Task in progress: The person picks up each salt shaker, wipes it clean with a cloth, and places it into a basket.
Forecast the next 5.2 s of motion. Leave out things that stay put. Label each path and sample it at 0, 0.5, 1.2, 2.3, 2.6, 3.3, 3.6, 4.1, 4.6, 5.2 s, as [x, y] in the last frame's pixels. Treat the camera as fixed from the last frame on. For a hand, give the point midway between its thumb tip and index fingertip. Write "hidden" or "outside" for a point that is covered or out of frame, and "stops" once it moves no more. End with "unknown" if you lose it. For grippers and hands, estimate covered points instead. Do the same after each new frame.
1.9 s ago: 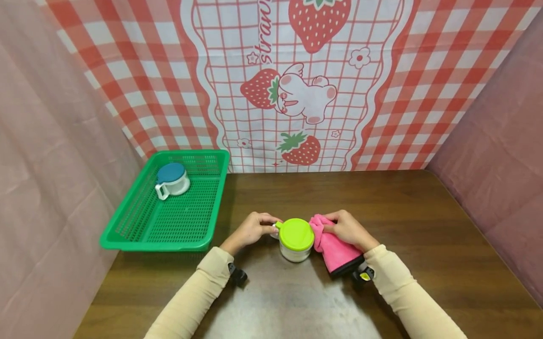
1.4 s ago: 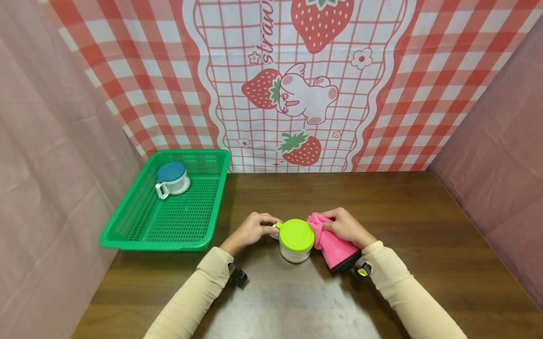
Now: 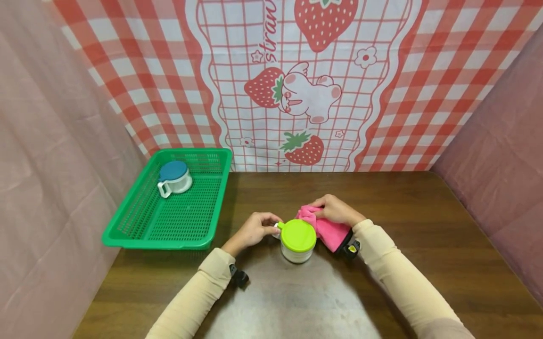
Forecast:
pink cloth with black trim: [327, 230] [321, 226] [318, 227] [317, 226] [317, 224] [318, 227] [319, 228] [329, 233] [336, 242] [340, 252]
right hand: [311, 213] [301, 210] [296, 217] [295, 213] [295, 211] [292, 218] [297, 221] [315, 221] [321, 221] [328, 227]

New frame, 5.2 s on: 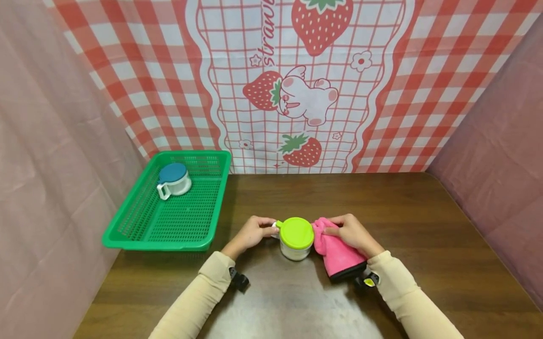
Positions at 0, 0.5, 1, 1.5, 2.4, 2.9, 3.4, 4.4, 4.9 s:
pink cloth with black trim: [338, 251] [337, 250] [335, 244] [333, 238] [317, 222] [322, 225] [327, 233] [336, 256] [335, 257]
right hand: [326, 227] [326, 223] [324, 220] [321, 217] [301, 209] [304, 209] [313, 216] [329, 236] [329, 238]

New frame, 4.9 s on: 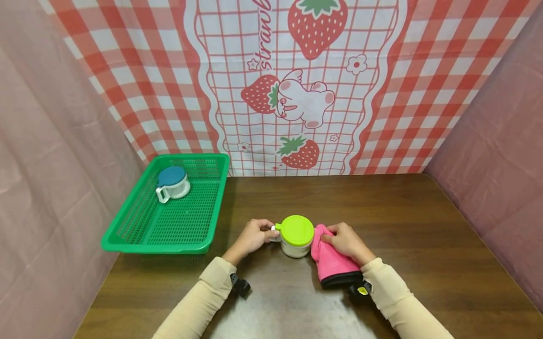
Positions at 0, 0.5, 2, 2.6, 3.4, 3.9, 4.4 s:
salt shaker with lime-green lid: [296, 235] [297, 235] [298, 233] [298, 227] stops
pink cloth with black trim: [333, 258] [331, 259] [326, 260] [323, 258] [300, 275] [302, 275] [323, 268]
left hand: [283, 232] [283, 233] [287, 236] [290, 235] [295, 238] [294, 236] [289, 233]
right hand: [328, 239] [328, 239] [328, 235] [327, 233] [304, 249] [305, 250] [319, 240]

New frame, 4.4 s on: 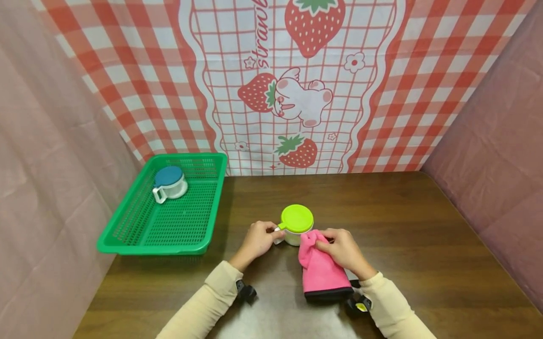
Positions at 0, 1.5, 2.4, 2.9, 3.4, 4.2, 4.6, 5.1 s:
pink cloth with black trim: [322, 267] [337, 230] [336, 221] [337, 221] [336, 222] [335, 221] [333, 219] [328, 217]
right hand: [318, 240] [324, 211] [307, 220] [307, 220] [307, 221] [305, 222] [304, 221] [298, 223]

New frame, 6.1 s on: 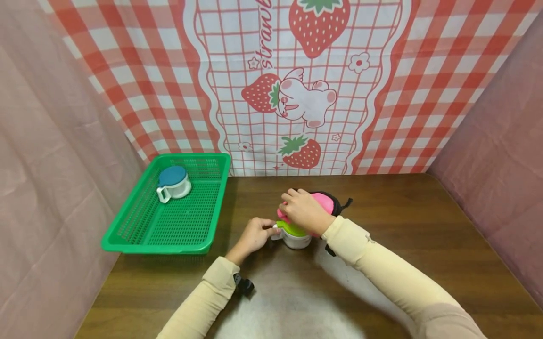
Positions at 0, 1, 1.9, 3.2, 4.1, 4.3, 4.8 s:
pink cloth with black trim: [316, 205] [332, 217] [337, 232] [320, 221] [321, 209] [326, 211] [334, 224]
right hand: [288, 211] [309, 208] [316, 221] [292, 221] [299, 204] [305, 204] [317, 208]

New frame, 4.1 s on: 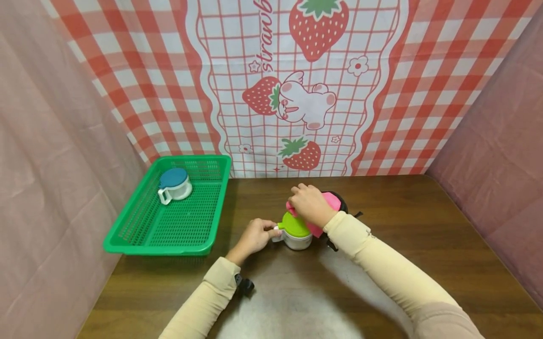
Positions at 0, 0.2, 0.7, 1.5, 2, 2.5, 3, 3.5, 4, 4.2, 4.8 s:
pink cloth with black trim: [322, 210] [326, 212] [334, 225] [339, 237] [340, 239] [341, 240] [338, 239] [336, 237] [330, 238] [326, 237] [320, 223]
right hand: [299, 205] [306, 205] [317, 209] [321, 216] [322, 221] [323, 221] [320, 221] [314, 225] [305, 229] [300, 228] [293, 223]

